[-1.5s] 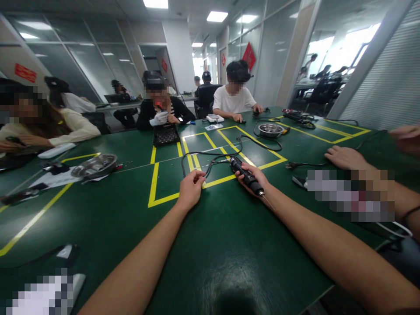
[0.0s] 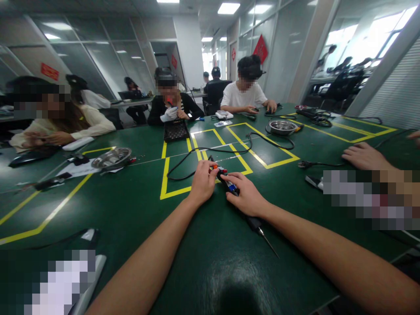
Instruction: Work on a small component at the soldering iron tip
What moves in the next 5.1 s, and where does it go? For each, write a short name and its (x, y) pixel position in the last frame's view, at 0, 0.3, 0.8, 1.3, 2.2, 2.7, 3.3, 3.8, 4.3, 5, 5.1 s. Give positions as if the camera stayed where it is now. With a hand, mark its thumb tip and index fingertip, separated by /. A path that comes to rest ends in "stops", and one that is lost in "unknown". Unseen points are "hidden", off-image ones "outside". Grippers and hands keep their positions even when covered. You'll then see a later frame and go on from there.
black electric screwdriver-like tool: (241, 203) (242, 203) (242, 203) (242, 203) (242, 203) (242, 203) (242, 203) (242, 204) (240, 202) (257, 180) (256, 179)
left hand: (217, 168)/(219, 166) (219, 171)/(218, 169) (218, 173)/(218, 168) (218, 172)/(215, 171) (219, 173)/(217, 173) (217, 171)/(217, 173) (218, 168)/(223, 173) (218, 169)/(221, 173) (220, 170)/(223, 174) (222, 178)/(220, 173) (223, 177)/(221, 173)
right hand: (229, 193)/(220, 176) (229, 193)/(221, 175) (229, 192)/(222, 175) (229, 192)/(222, 175) (229, 193)/(222, 175) (229, 193)/(221, 175) (229, 195)/(221, 175) (227, 195)/(219, 174) (226, 197)/(222, 174) (245, 169)/(245, 159) (246, 168)/(247, 160)

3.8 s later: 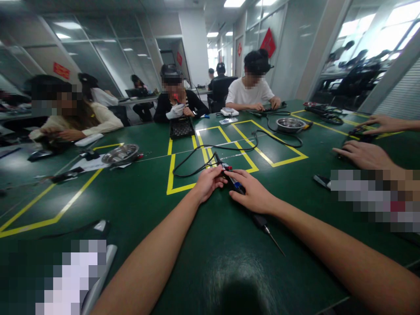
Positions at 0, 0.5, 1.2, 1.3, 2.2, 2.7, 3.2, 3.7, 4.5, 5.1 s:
black electric screwdriver-like tool: (248, 201) (246, 199) (265, 177) (263, 177) (249, 196) stops
left hand: (224, 165)/(227, 170) (227, 167)/(229, 171) (229, 174)/(227, 170) (229, 174)/(227, 170) (226, 169)/(224, 161) (225, 168)/(225, 165) (226, 170)/(223, 167) (226, 169)/(223, 167) (225, 165)/(226, 166) (225, 166)/(224, 166)
right hand: (234, 192)/(225, 170) (233, 194)/(228, 171) (252, 166)/(252, 157) (253, 166)/(254, 157) (238, 189)/(231, 168) (237, 190)/(228, 171) (238, 190)/(229, 170) (235, 192)/(228, 165) (236, 193)/(228, 167) (238, 194)/(227, 170)

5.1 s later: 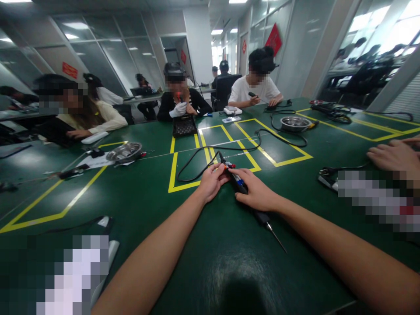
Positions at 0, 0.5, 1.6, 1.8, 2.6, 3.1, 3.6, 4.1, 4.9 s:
black electric screwdriver-like tool: (249, 197) (257, 186) (252, 189) (248, 196) (249, 201) (248, 197) (246, 197) (263, 175) (247, 197)
left hand: (225, 166)/(225, 166) (226, 167)/(223, 164) (203, 166)/(203, 163) (218, 164)/(219, 160) (224, 168)/(225, 166) (222, 163)/(220, 164) (224, 164)/(224, 162) (221, 166)/(222, 169) (223, 163)/(224, 155)
right hand: (239, 195)/(228, 170) (247, 173)/(245, 159) (242, 182)/(240, 161) (237, 192)/(231, 169) (237, 194)/(227, 172) (238, 192)/(229, 171) (235, 190)/(230, 167) (257, 164)/(257, 155) (237, 193)/(229, 169)

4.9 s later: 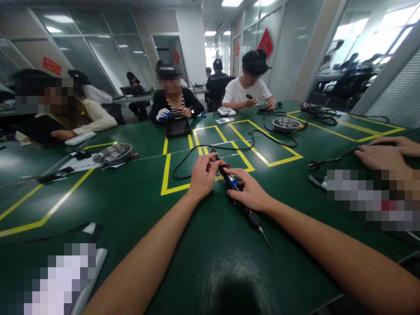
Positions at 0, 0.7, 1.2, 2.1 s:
left hand: (217, 164)/(218, 156) (218, 167)/(218, 167) (220, 170)/(218, 170) (214, 163)/(217, 165)

